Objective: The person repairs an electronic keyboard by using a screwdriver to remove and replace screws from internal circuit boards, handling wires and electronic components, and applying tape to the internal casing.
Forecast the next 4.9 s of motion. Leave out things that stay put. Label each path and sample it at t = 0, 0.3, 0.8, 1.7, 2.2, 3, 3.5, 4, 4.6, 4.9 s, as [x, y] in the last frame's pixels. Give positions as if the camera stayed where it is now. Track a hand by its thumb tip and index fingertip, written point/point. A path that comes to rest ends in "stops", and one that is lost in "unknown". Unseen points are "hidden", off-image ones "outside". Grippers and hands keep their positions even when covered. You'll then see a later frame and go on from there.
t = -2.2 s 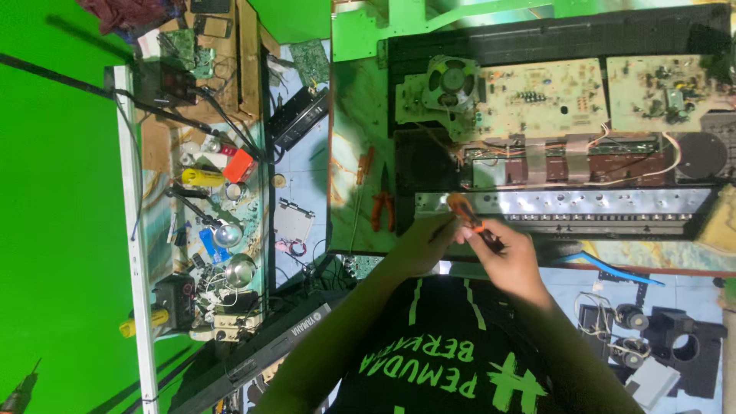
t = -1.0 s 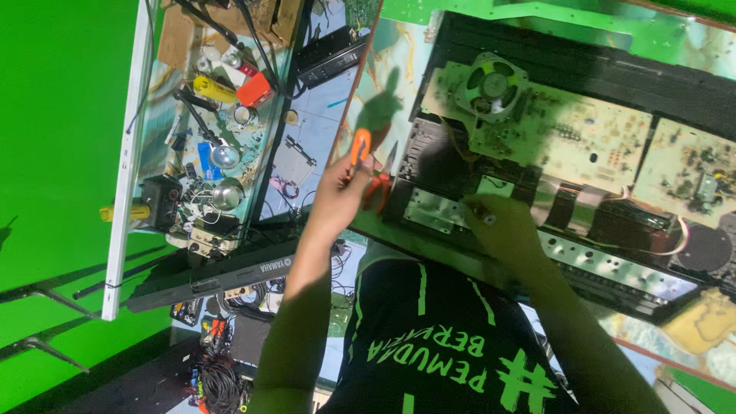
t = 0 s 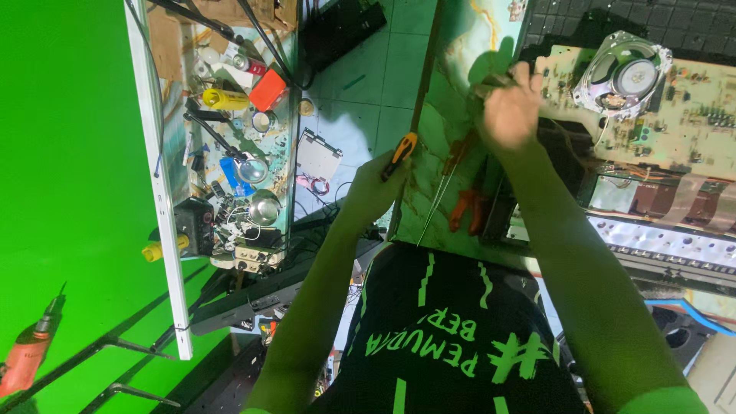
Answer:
orange and black screwdriver: [396, 160] [434, 165] [684, 281] [700, 252] [675, 241] [670, 251] [676, 249] [662, 259] [617, 182] [651, 178]
left hand: [407, 163]/[405, 161] [454, 165]/[449, 164] [665, 295]/[685, 254] [579, 194]/[565, 169] [575, 189]/[564, 169] [582, 187]/[572, 167] [577, 190]/[562, 175] [578, 185]/[563, 176] [579, 203]/[575, 167] [680, 224]/[685, 179]
right hand: [489, 86]/[489, 81] [517, 173]/[517, 165] [575, 246]/[573, 232] [626, 203]/[630, 195] [607, 200]/[609, 189] [604, 202]/[607, 193] [606, 203]/[608, 195] [603, 202]/[609, 196] [582, 182]/[581, 175] [590, 194]/[581, 191]

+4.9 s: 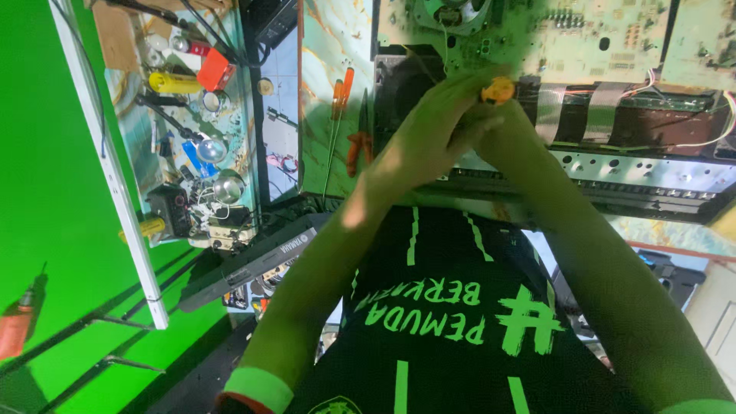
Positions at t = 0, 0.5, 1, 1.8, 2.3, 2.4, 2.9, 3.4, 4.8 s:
orange and black screwdriver: [493, 93] hidden hidden [459, 78] [459, 78] [459, 77] [460, 77] hidden hidden
left hand: [495, 125]/[489, 78] [483, 119]/[493, 98] [476, 83]/[474, 75] [469, 93]/[466, 78] [474, 102]/[481, 93] [477, 100]/[485, 83] [466, 103]/[482, 72] [472, 93]/[478, 73] [474, 97]/[479, 85]
right hand: [470, 127]/[460, 125] [487, 89]/[508, 98] [483, 77]/[472, 56] [469, 102]/[474, 53] [474, 79]/[489, 54] [471, 94]/[480, 47] [455, 93]/[475, 65] [459, 110]/[460, 57] [486, 100]/[464, 51]

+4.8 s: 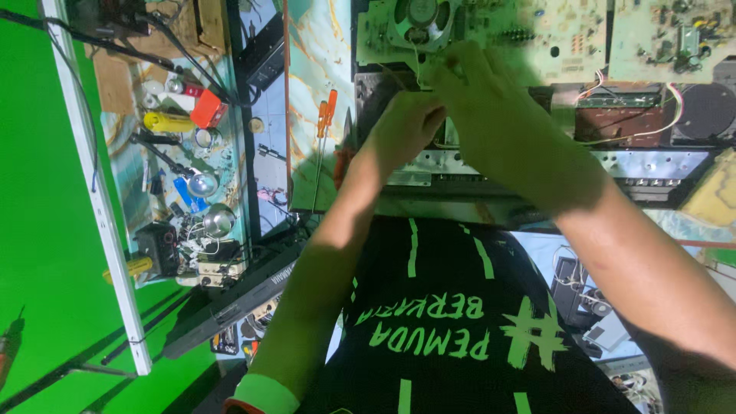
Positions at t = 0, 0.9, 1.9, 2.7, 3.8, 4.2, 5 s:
orange and black screwdriver: hidden [529, 118] [522, 105] [516, 128] [539, 132] [528, 132] [531, 137]
left hand: [452, 108]/[456, 97] [495, 125]/[493, 119] [387, 165]/[388, 152] [404, 170]/[402, 150] [405, 172]/[403, 153] [405, 173]/[403, 155] [401, 175]/[397, 161]
right hand: [460, 107]/[436, 65] [482, 139]/[472, 135] [456, 121]/[457, 113] [452, 126]/[451, 120] [461, 127]/[459, 123] stops

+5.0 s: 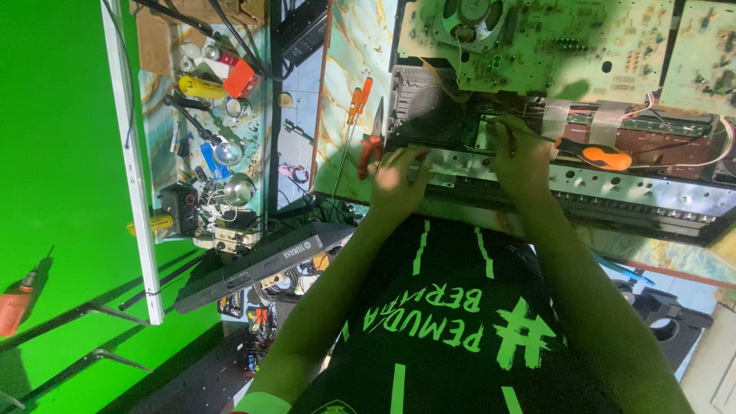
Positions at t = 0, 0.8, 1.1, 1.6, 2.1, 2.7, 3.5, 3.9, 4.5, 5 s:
orange and black screwdriver: [568, 146] [576, 149] [575, 159] [579, 150] [564, 149] [576, 150] [587, 166] [573, 154] [570, 159] [578, 164]
left hand: [428, 166]/[426, 151] [450, 148]/[450, 122] [456, 145]/[455, 119] [445, 153]/[443, 128] [439, 163]/[437, 137] [436, 165]/[436, 138] [451, 159]/[451, 130] [446, 163]/[447, 133] [456, 153]/[452, 128] [451, 154]/[449, 130]

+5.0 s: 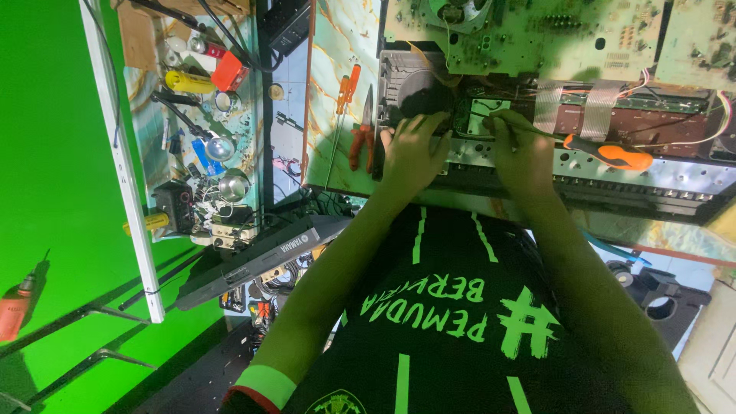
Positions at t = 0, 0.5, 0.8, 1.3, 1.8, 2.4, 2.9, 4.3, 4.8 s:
orange and black screwdriver: [578, 144] [570, 138] [574, 136] [583, 127] [612, 148] [628, 180] [631, 181] [386, 125] [390, 127]
left hand: [447, 140]/[445, 115] [470, 119]/[468, 97] [462, 117]/[465, 103] [460, 119]/[463, 107] [460, 115]/[465, 104] [467, 119]/[466, 106] [470, 110]/[477, 99] [365, 124]/[379, 128] [391, 135]/[402, 141]
right hand: [497, 122]/[493, 115] [498, 118]/[496, 111] [498, 117]/[497, 110] [500, 115]/[497, 109] [522, 124]/[519, 119] [537, 148]/[535, 139] [536, 149]/[535, 144] [442, 179]/[446, 174] [441, 171]/[451, 155]

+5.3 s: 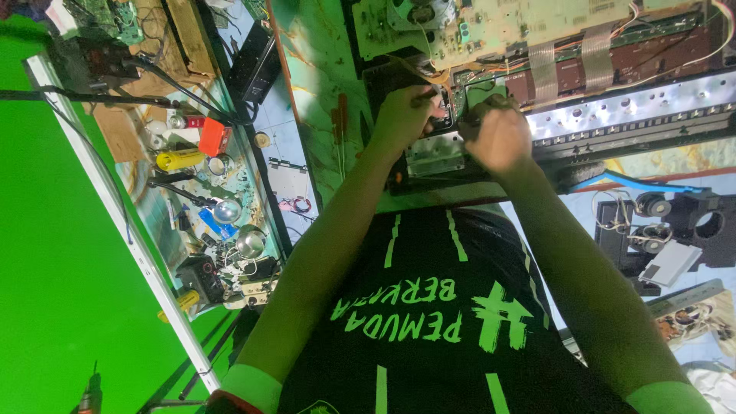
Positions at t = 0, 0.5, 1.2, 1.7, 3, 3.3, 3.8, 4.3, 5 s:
orange and black screwdriver: [395, 164] [395, 190] [395, 190] [395, 190] [395, 190] [395, 190] [395, 190] [395, 190] hidden
left hand: [435, 96]/[436, 86] [451, 85]/[452, 85] [448, 79]/[449, 81] [437, 74]/[444, 80] [421, 117]/[434, 110] [421, 100]/[436, 107] [416, 101]/[434, 108] [418, 102]/[431, 96] [430, 111]/[441, 101]
right hand: [467, 136]/[478, 120] [468, 126]/[472, 107] [468, 121]/[474, 111] [461, 117]/[469, 113] [459, 112]/[463, 111] [456, 117]/[465, 107] [461, 109]/[482, 106] [475, 107]/[482, 103] [469, 122]/[465, 102]

